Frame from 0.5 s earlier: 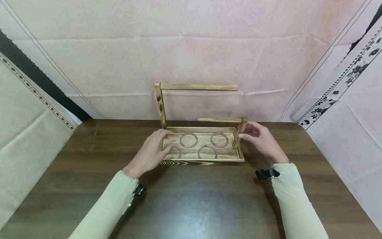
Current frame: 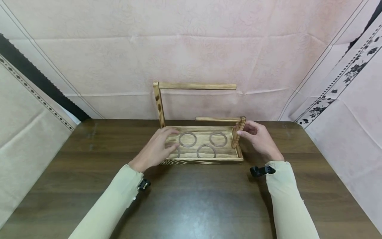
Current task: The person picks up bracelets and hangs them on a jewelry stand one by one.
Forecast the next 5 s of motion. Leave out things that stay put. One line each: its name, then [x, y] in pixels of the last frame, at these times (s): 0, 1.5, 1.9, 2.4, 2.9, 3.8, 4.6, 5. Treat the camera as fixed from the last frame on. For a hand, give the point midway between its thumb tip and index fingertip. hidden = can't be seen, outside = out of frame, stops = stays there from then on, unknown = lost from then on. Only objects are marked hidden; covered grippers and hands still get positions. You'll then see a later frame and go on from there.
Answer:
left hand: [178, 139] [193, 139] [197, 137] [201, 137] [205, 137] [212, 137] [218, 137] [221, 137]

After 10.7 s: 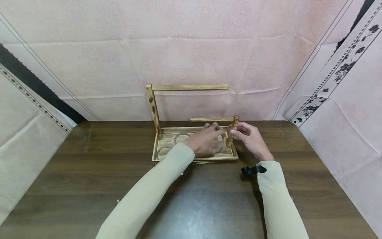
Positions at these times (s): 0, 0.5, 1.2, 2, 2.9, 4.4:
pale pink bangle bracelet: [215, 142] [215, 142] [214, 143] [210, 144] [205, 143] [194, 140]
left hand: [219, 144] [219, 144] [217, 145] [214, 146] [209, 145] [197, 141]

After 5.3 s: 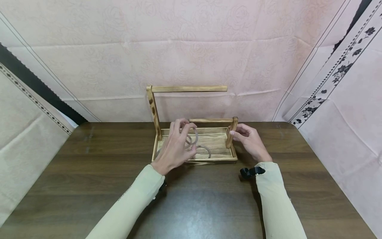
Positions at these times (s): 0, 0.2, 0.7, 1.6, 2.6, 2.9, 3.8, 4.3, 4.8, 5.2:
pale pink bangle bracelet: [191, 135] [191, 134] [191, 130] [196, 128] [200, 127] [201, 127] [205, 126] [207, 126] [210, 127] [213, 127]
left hand: [193, 137] [193, 134] [193, 131] [198, 128] [202, 128] [203, 127] [206, 127] [209, 127] [212, 127] [215, 127]

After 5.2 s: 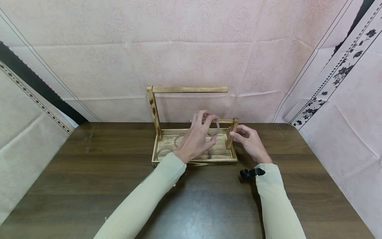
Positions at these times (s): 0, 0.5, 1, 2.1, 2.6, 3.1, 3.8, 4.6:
pale pink bangle bracelet: [213, 127] [216, 128] [218, 128] stops
left hand: [215, 128] [219, 128] [220, 128] [225, 129] [225, 129] [224, 128] [219, 129] [217, 136]

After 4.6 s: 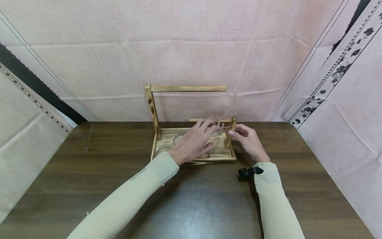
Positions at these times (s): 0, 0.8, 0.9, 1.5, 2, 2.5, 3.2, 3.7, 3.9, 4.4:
left hand: [216, 135] [211, 139] [210, 140] [209, 145] [206, 149] [205, 153] stops

